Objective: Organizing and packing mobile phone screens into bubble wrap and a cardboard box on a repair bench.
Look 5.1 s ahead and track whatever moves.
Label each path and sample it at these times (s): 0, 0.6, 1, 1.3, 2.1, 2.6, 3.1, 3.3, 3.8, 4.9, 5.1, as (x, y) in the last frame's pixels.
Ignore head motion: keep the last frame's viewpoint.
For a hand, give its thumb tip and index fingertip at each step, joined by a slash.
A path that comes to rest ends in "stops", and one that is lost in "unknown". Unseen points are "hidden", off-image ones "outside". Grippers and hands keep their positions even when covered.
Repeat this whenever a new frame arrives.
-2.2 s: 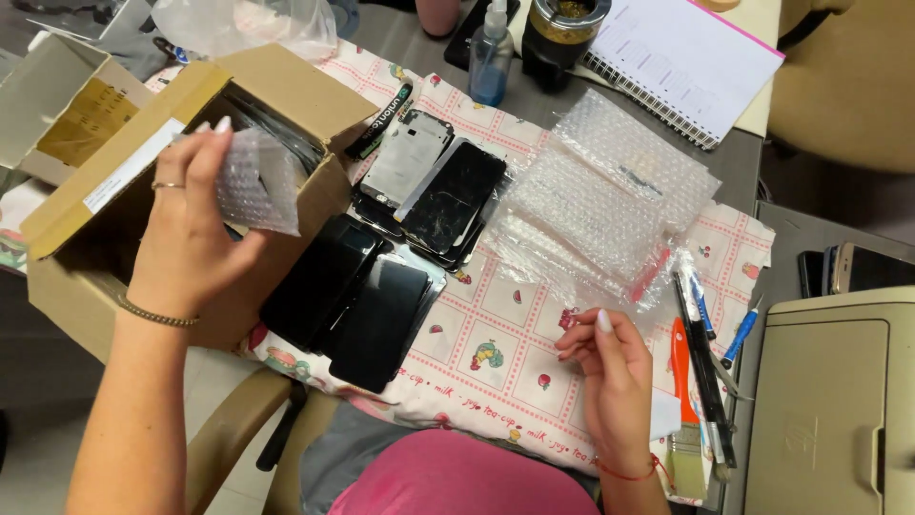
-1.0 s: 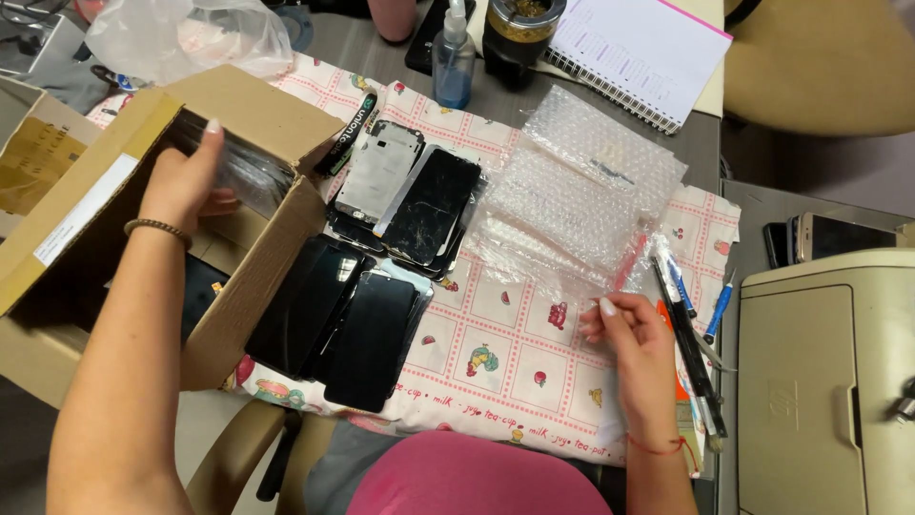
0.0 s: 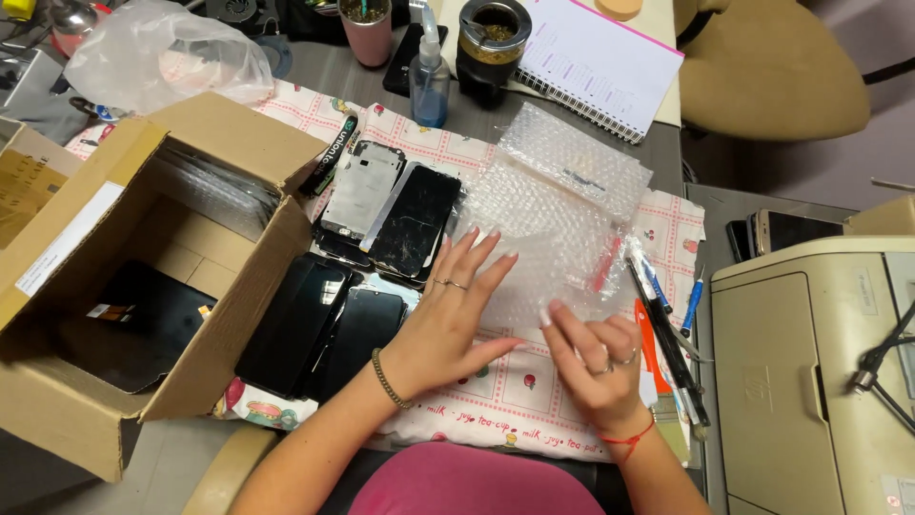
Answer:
bubble wrap pouch: (529, 286) (490, 340) (456, 389) (459, 403) (459, 389) (487, 346) (497, 333) (502, 335) (505, 335) (491, 340) (491, 341)
cracked copper-backed phone screen: (416, 219) (416, 219) (416, 219) (414, 218) (413, 238) (606, 280) (608, 312) (588, 315) (533, 318) (510, 327) (499, 333)
left hand: (520, 341)/(511, 258) (486, 371)/(468, 290) (458, 428)/(438, 331) (454, 442)/(446, 347) (463, 428)/(446, 341) (496, 401)/(462, 301) (512, 388)/(472, 290) (515, 388)/(475, 285) (520, 379)/(480, 281) (519, 382)/(468, 288) (518, 384)/(466, 289)
right hand: (557, 327)/(549, 321) (531, 369)/(527, 356) (485, 284)/(477, 264) (402, 292)/(406, 236) (440, 269)/(426, 261) (672, 303)/(686, 314) (674, 332)/(686, 345) (642, 331)/(657, 343) (558, 335)/(573, 355) (538, 350)/(553, 334) (524, 352)/(533, 333)

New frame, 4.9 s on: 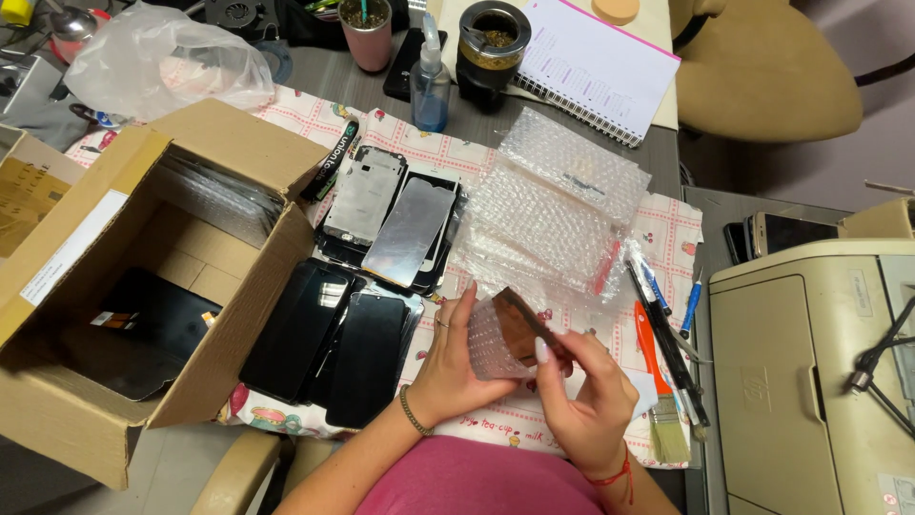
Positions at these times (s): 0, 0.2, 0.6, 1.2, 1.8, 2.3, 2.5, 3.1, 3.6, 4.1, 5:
bubble wrap pouch: (495, 342) (494, 343) (480, 343) (519, 346) (519, 356) (510, 354) (500, 351) (503, 338) (486, 353) (509, 340) (495, 348)
cracked copper-backed phone screen: (515, 329) (504, 336) (479, 351) (523, 347) (523, 356) (514, 353) (500, 350) (502, 337) (485, 352) (509, 339) (495, 347)
orange-handled paintbrush: (658, 379) (658, 379) (658, 379) (658, 379) (652, 360) (719, 403) (601, 355) (527, 360) (513, 338) (533, 370) (592, 356)
left hand: (522, 383)/(472, 290) (521, 385)/(469, 292) (506, 379)/(454, 285) (472, 331)/(465, 292) (470, 360)/(472, 322) (475, 377)/(468, 315) (456, 381)/(458, 319) (449, 381)/(456, 317) (449, 382)/(462, 304) (461, 368)/(458, 323) (459, 369)/(459, 327)
right hand: (543, 352)/(557, 335) (528, 354)/(538, 335) (542, 365)/(541, 349) (570, 351)/(583, 318) (642, 373)/(658, 371) (702, 357)/(713, 355) (587, 331)/(588, 319) (486, 359)/(481, 349) (481, 330)/(472, 323) (493, 363)/(488, 358) (540, 352)/(537, 346)

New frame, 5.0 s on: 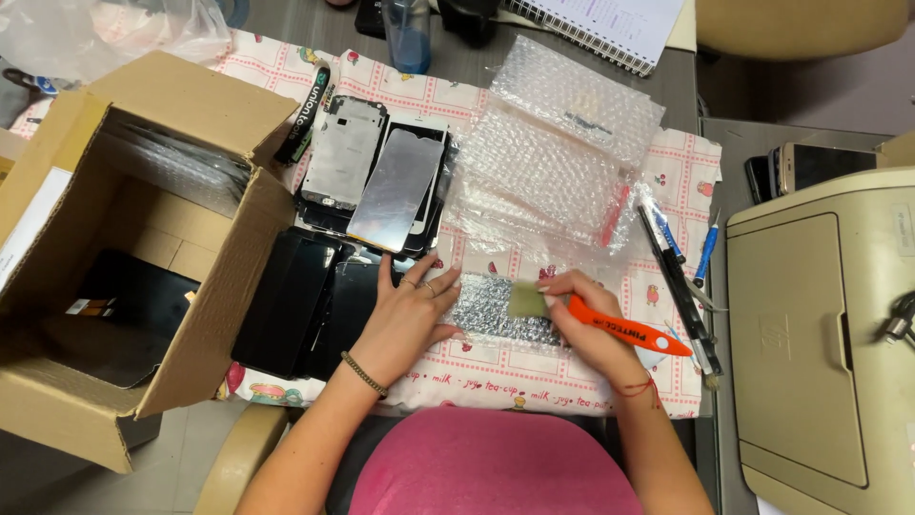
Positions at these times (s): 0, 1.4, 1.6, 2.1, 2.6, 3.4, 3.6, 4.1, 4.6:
bubble wrap pouch: (497, 310) (511, 314) (512, 315) (511, 315) (531, 316) (517, 316) (498, 330) (525, 317) (497, 330)
cracked copper-backed phone screen: (497, 310) (514, 314) (515, 315) (514, 315) (531, 316) (517, 316) (498, 330) (525, 317) (497, 330)
orange-handled paintbrush: (600, 320) (657, 323) (644, 360) (738, 382) (791, 403) (552, 346) (554, 324) (510, 359) (536, 324)
left hand: (461, 334)/(459, 291) (461, 334)/(457, 290) (464, 335)/(457, 290) (463, 341)/(466, 278) (465, 312)/(466, 307) (461, 342)/(460, 301) (460, 344)/(459, 300) (455, 351)/(459, 280) (455, 354)/(463, 293)
right hand: (545, 313)/(541, 307) (596, 314)/(592, 310) (589, 367)/(584, 367) (658, 347)/(662, 341) (722, 367)/(732, 358) (505, 338)/(490, 333) (508, 307)/(493, 301) (469, 335)/(461, 334) (491, 314)/(480, 316)

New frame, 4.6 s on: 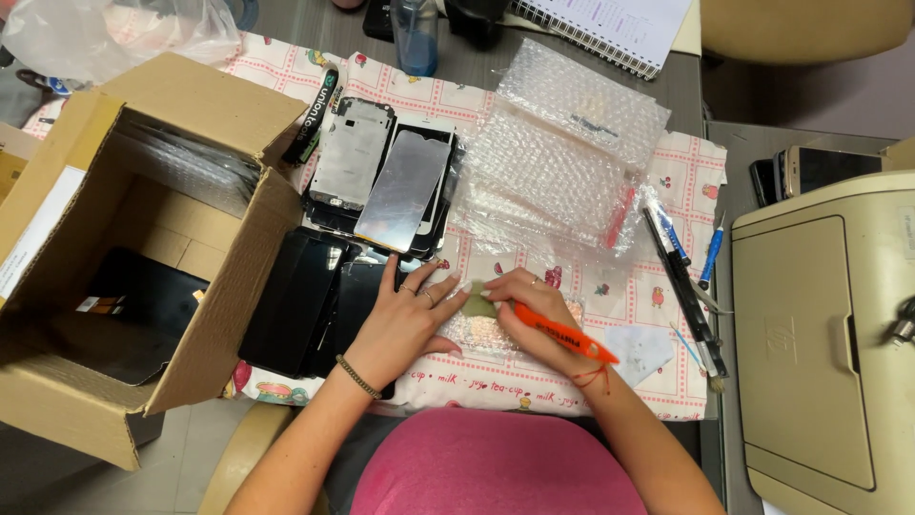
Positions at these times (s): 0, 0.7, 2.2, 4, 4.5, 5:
bubble wrap pouch: (500, 329) (498, 324) (523, 328) (198, 240) (161, 194) (204, 182)
cracked copper-backed phone screen: (500, 329) (495, 324) (523, 328) (198, 240) (161, 194) (204, 182)
orange-handled paintbrush: (540, 323) (583, 337) (645, 351) (692, 339) (644, 314) hidden
left hand: (459, 353)/(466, 292) (470, 352)/(467, 292) (483, 349)/(486, 316) (152, 282)/(159, 252) (73, 252)/(122, 203) (135, 163)/(124, 141)
right hand: (495, 313)/(485, 315) (530, 325)/(518, 321) (592, 330)/(576, 322) (676, 304)/(683, 305) (651, 289)/(660, 288) unknown

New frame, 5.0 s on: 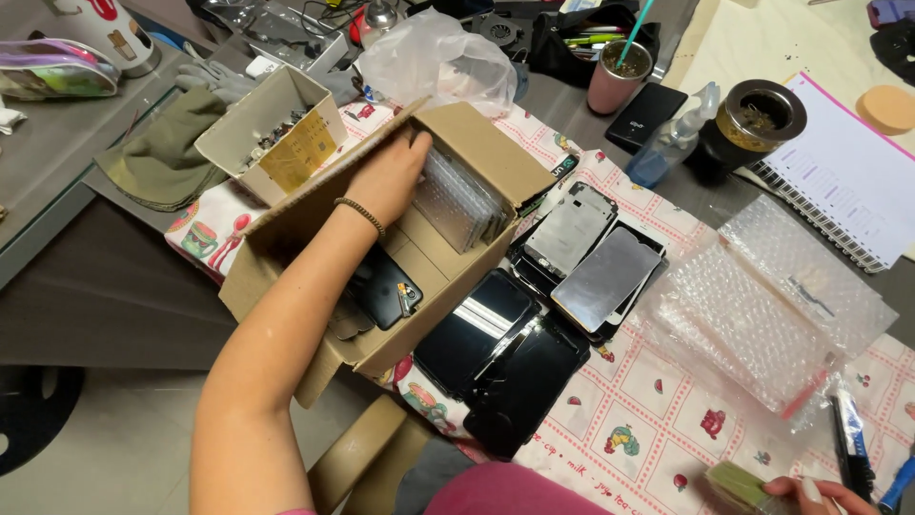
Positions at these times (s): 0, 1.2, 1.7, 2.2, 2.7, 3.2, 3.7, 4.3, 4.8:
orange-handled paintbrush: hidden outside (790, 465) outside stops
black phone screen: (526, 391) (542, 378) (535, 378) (678, 404) (706, 425) (743, 472) (768, 479) (846, 501) outside
bubble wrap pouch: (741, 326) (741, 326) (741, 326) (741, 326) (741, 326) (741, 326) (743, 324) (798, 304) (735, 405)
left hand: (409, 172)/(416, 155) (560, 404)/(535, 344) (543, 404)/(528, 344) (707, 415)/(653, 332) (753, 445)/(695, 351) (759, 394)/(760, 343) (715, 338)/(736, 331) (778, 318)/(770, 328) (743, 452)/(734, 455)

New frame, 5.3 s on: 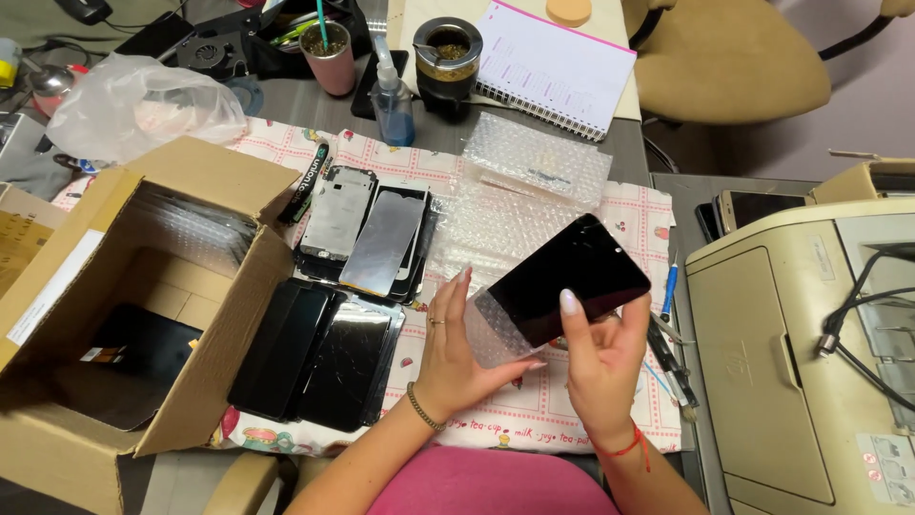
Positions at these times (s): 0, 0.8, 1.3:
black phone screen: (560, 289) (477, 335) (474, 325)
bubble wrap pouch: (496, 329) (477, 335) (474, 325)
left hand: (539, 364)/(469, 284) (514, 342)/(456, 279) (484, 339)/(485, 309)
right hand: (570, 299)/(606, 258) (497, 343)/(490, 319) (516, 330)/(493, 327)

